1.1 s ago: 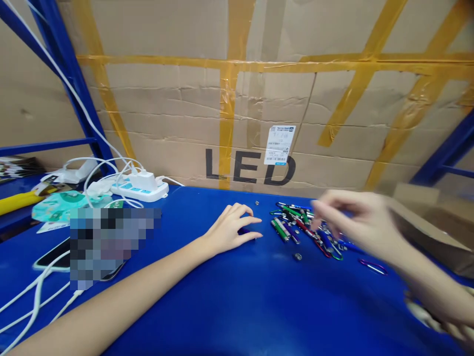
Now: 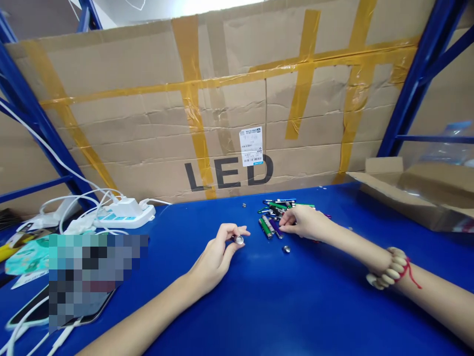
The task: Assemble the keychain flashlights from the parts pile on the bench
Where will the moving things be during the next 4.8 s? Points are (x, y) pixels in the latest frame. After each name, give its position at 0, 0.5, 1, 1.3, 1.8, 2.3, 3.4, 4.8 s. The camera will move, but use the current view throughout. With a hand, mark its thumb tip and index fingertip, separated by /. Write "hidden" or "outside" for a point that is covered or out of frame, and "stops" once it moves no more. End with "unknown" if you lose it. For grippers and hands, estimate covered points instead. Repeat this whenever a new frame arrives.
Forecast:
purple flashlight body: (236, 239) (238, 247) (240, 252) (236, 237) (233, 236) (233, 245) (246, 245) (250, 262)
small metal end cap: (286, 249) (286, 249) (286, 249) (286, 249) hidden hidden (252, 241) (258, 259)
left hand: (236, 240)/(237, 239) (249, 249)/(247, 247) (252, 252)/(252, 250) (243, 236)/(243, 238) (239, 235)/(241, 239) (243, 241)/(243, 246) (250, 245)/(257, 248) (250, 265)/(258, 265)
right hand: (283, 227)/(283, 229) (262, 228)/(262, 227) (255, 248)/(253, 251) (272, 237)/(288, 239) (275, 257)/(277, 261) (258, 260)/(265, 268) (250, 238)/(253, 240) (251, 262)/(263, 264)

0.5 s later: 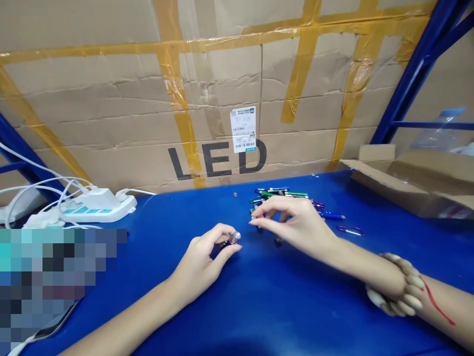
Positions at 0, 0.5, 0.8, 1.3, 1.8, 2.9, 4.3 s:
purple flashlight body: (227, 242) (228, 248) (224, 231) (221, 229) (221, 240) (235, 238) (239, 257)
small metal end cap: (278, 242) (278, 242) (278, 242) hidden hidden (242, 235) (248, 254)
left hand: (239, 243)/(237, 241) (242, 247)/(242, 245) (232, 230)/(232, 232) (228, 229)/(229, 233) (232, 235)/(232, 240) (239, 239)/(247, 241) (239, 262)/(249, 260)
right hand: (254, 220)/(253, 219) (245, 243)/(243, 247) (263, 229)/(280, 230) (266, 249)/(268, 253) (248, 255)/(256, 263) (240, 233)/(243, 233) (240, 259)/(253, 259)

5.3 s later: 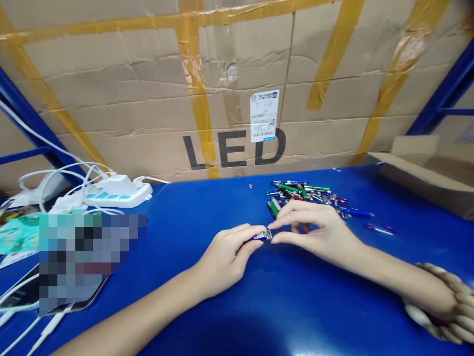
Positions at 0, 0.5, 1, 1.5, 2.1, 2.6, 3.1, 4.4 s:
purple flashlight body: (258, 237) (263, 248) (263, 244) (256, 248) (245, 228) (246, 230) (246, 230) (237, 233)
small metal end cap: (268, 234) (276, 246) (277, 241) (272, 239) (248, 214) (250, 215) (250, 216) (236, 213)
left hand: (263, 240)/(275, 238) (267, 249)/(279, 255) (268, 247)/(277, 251) (269, 249)/(278, 247) (261, 219)/(251, 221) (265, 220)/(253, 224) (263, 221)/(255, 225) (256, 212)/(247, 229)
right hand: (272, 237)/(271, 227) (284, 237)/(280, 245) (282, 237)/(279, 235) (277, 239)/(274, 235) (336, 166)/(331, 165) (301, 193)/(301, 194) (297, 197)/(298, 198) (278, 241)/(276, 243)

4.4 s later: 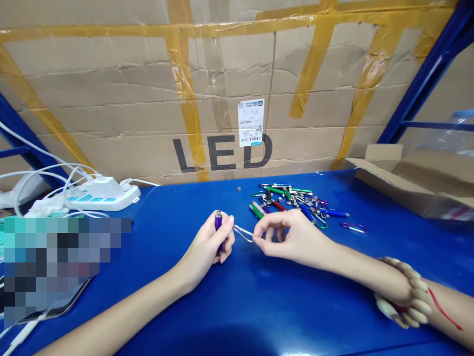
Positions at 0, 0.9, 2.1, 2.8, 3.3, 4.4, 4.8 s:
purple flashlight body: (218, 233) (223, 232) (216, 235) (212, 234) (220, 235) (225, 239) (239, 244)
small metal end cap: (218, 215) (220, 214) (219, 215) (219, 217) (227, 223) (232, 227) (248, 238)
purple carabiner clip: (353, 227) (353, 227) (314, 198) (247, 236) (245, 240) (242, 238) (245, 227)
left hand: (237, 213)/(228, 230) (242, 219)/(226, 227) (236, 221)/(227, 228) (243, 230)/(229, 230) (242, 230)/(232, 239) (247, 234)/(235, 246) (252, 243)/(249, 253)
right hand: (257, 240)/(255, 242) (305, 183)/(306, 185) (314, 203)/(309, 199) (246, 237)/(245, 235) (244, 245)/(237, 239) (249, 239)/(252, 249) (255, 232)/(245, 225)

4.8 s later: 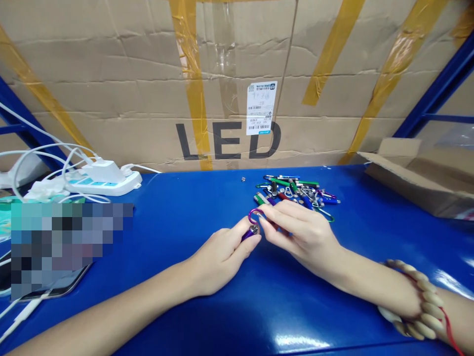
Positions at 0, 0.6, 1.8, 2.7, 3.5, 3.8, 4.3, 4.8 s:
purple flashlight body: (248, 233) (239, 222) hidden (174, 201) stops
small metal end cap: (255, 228) (244, 213) hidden hidden hidden hidden hidden hidden
purple carabiner clip: (257, 216) (254, 212) (190, 195) (186, 190) stops
purple flashlight body: hidden hidden (285, 205) (248, 240) (243, 233) (243, 235) (246, 233) (242, 223)
left hand: (259, 234)/(256, 244) (250, 220)/(250, 229) (183, 198)/(185, 194) (251, 237)/(255, 236) (250, 235)/(240, 238) (249, 237)/(241, 240) (250, 233)/(248, 234) (246, 224)/(247, 223)
right hand: (264, 223)/(254, 215) (262, 222)/(249, 212) (278, 207)/(273, 199) (261, 245)/(247, 235) (276, 198)/(269, 185) (295, 187)/(290, 190) (288, 193)/(288, 196) (293, 194)/(291, 198)

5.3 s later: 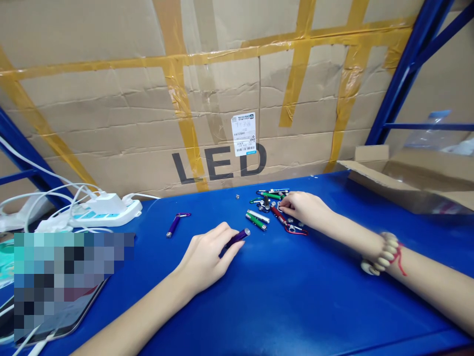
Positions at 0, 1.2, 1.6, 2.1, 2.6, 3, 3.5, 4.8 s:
small button battery: hidden hidden (252, 225) (248, 234) (248, 238) hidden hidden hidden
left hand: (240, 241)/(242, 239) (240, 241)/(242, 239) (239, 241)/(247, 230) (242, 244)/(247, 235) (243, 244)/(248, 237) (246, 249)/(249, 241) (243, 242)/(244, 234) (239, 240)/(242, 234)
right hand: (283, 206)/(283, 211) (280, 208)/(282, 210) (254, 225)/(252, 229) (251, 235)/(249, 239) (254, 241)/(252, 238) (255, 245)/(253, 245) (266, 217)/(261, 216) (294, 211)/(289, 214)

